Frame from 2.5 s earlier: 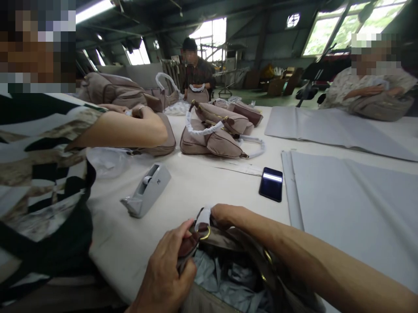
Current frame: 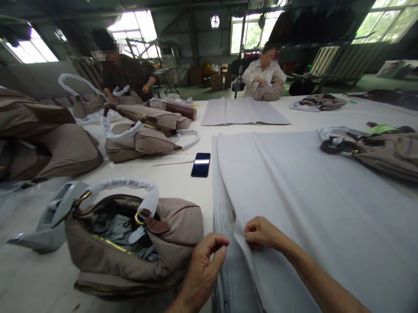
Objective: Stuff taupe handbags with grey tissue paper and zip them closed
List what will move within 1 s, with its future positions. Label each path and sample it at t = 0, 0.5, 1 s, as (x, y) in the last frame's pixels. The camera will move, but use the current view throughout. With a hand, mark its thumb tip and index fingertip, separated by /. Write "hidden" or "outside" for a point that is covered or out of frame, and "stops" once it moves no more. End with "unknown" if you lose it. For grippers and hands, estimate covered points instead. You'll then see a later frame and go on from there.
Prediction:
grey tissue paper sheet: (320, 217) (313, 211) (306, 201)
left hand: (223, 248)/(228, 246) (223, 244)/(227, 243) (249, 275)/(253, 262)
right hand: (252, 237)/(250, 240) (257, 237)/(256, 241) (275, 203)/(271, 204)

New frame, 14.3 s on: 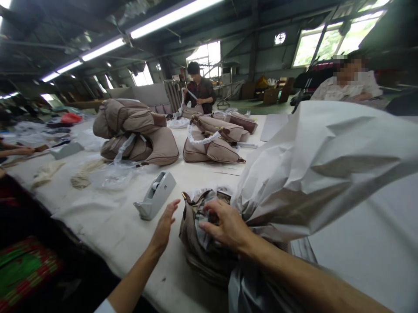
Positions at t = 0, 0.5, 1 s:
open taupe handbag with white-wrapped handle: (209, 245) (207, 247) (213, 236)
grey tissue paper sheet: (310, 178) (298, 168) (298, 168)
left hand: (171, 202)/(181, 200) (191, 220)/(187, 204) (170, 218)/(169, 204)
right hand: (203, 224)/(203, 211) (186, 226)/(191, 231) (200, 244)/(199, 227)

